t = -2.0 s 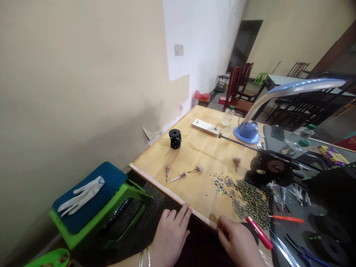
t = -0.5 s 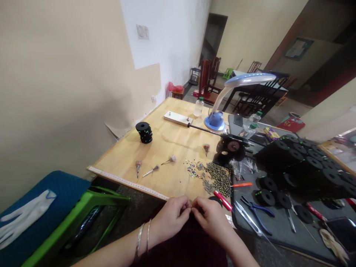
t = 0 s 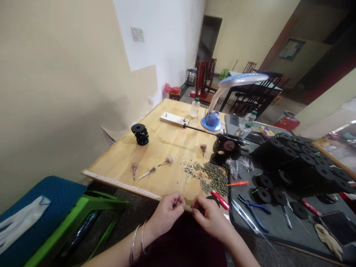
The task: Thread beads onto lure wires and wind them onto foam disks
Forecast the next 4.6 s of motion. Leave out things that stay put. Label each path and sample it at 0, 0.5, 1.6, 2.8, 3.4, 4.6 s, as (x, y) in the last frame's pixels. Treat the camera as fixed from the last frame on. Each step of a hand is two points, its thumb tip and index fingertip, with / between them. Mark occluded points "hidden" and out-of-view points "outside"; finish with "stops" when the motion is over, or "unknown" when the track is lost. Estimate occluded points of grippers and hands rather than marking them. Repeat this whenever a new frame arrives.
thin beaded lure wire: (189, 207) (189, 205) (192, 203) (190, 200) (192, 197) (197, 208)
left hand: (184, 205)/(183, 209) (185, 203)/(183, 206) (188, 204)/(186, 206) (185, 201)/(183, 203) (189, 207)/(192, 197) (191, 206)/(191, 210)
right hand: (197, 211)/(193, 213) (199, 208)/(196, 211) (196, 204)/(195, 207) (197, 203)/(195, 204) (200, 205)/(194, 198) (206, 209)/(203, 213)

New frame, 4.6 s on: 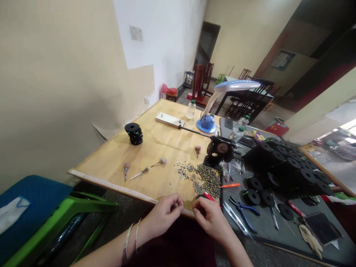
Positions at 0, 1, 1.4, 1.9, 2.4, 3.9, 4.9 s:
right hand: (197, 210)/(195, 214) (197, 209)/(196, 213) (198, 208)/(198, 212) (193, 209)/(190, 211) (194, 210)/(192, 213) (195, 213)/(191, 204) (200, 210)/(198, 213)

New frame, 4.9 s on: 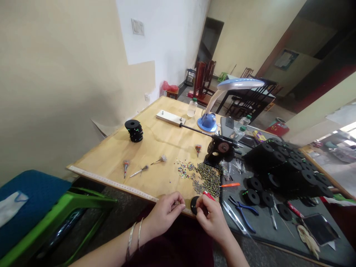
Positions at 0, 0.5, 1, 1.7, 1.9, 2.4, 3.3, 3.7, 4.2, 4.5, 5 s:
black foam disk: (196, 205) (196, 205) (196, 205) (196, 205) (196, 205) (196, 205) (203, 201) (193, 210) (193, 202) (193, 203) (189, 191)
thin beaded lure wire: (190, 208) (189, 207) (189, 208) (190, 205) (190, 205) (181, 224) (182, 231) (191, 242) (195, 218) (195, 221) (190, 211)
left hand: (185, 204)/(183, 209) (184, 205)/(182, 209) (184, 204)/(183, 209) (184, 203)/(182, 208) (184, 203)/(182, 207) (174, 227)/(171, 233) (172, 241)/(176, 243) (187, 224)/(196, 195) (191, 214)/(193, 187) (192, 216)/(192, 190) (189, 198)/(187, 180)
right hand: (200, 209)/(198, 212) (196, 208)/(195, 211) (195, 209)/(195, 213) (198, 208)/(200, 214) (198, 208)/(199, 213) (208, 205)/(208, 206) (206, 205)/(204, 199) (196, 210)/(190, 205) (200, 226)/(191, 226) (202, 229)/(194, 230) (192, 226)/(190, 233)

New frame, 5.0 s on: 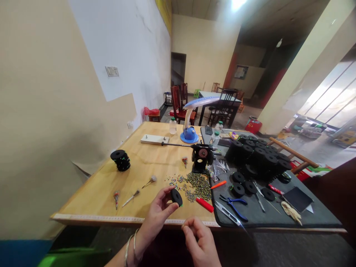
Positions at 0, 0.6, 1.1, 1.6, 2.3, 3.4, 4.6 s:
black foam disk: (176, 197) (187, 217) (189, 215) (187, 210) (187, 213) (185, 222) (188, 225)
thin beaded lure wire: (181, 215) (188, 210) (190, 223) (189, 218) (192, 215) (189, 220) (192, 222)
left hand: (177, 203)/(175, 189) (184, 226)/(191, 205) (186, 226)/(189, 203) (187, 217)/(188, 204) (190, 217)/(188, 207) (187, 215)/(187, 212) (191, 218)/(188, 217)
right hand: (184, 227)/(184, 235) (193, 205)/(192, 211) (195, 207)/(194, 212) (190, 215)/(189, 216) (191, 218)/(186, 213) (191, 223)/(187, 218) (193, 226)/(190, 225)

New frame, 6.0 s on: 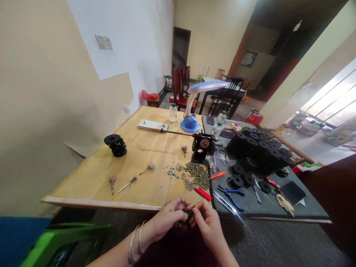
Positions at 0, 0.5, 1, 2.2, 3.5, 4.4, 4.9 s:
black foam disk: (188, 217) (188, 218) (189, 219) (174, 212) (147, 202) (147, 210) (148, 211)
thin beaded lure wire: (190, 215) (190, 216) hidden (177, 212) (152, 203) hidden hidden
left hand: (188, 218)/(189, 209) (187, 221)/(190, 208) (189, 218)/(189, 213) (172, 216)/(168, 212) (148, 206)/(143, 205) (151, 212)/(146, 209) (153, 213)/(147, 211)
right hand: (193, 207)/(193, 215) (192, 209)/(191, 215) (194, 211)/(192, 216) (186, 203)/(186, 204) (160, 196)/(160, 202) (157, 205)/(157, 211) (159, 206)/(158, 212)

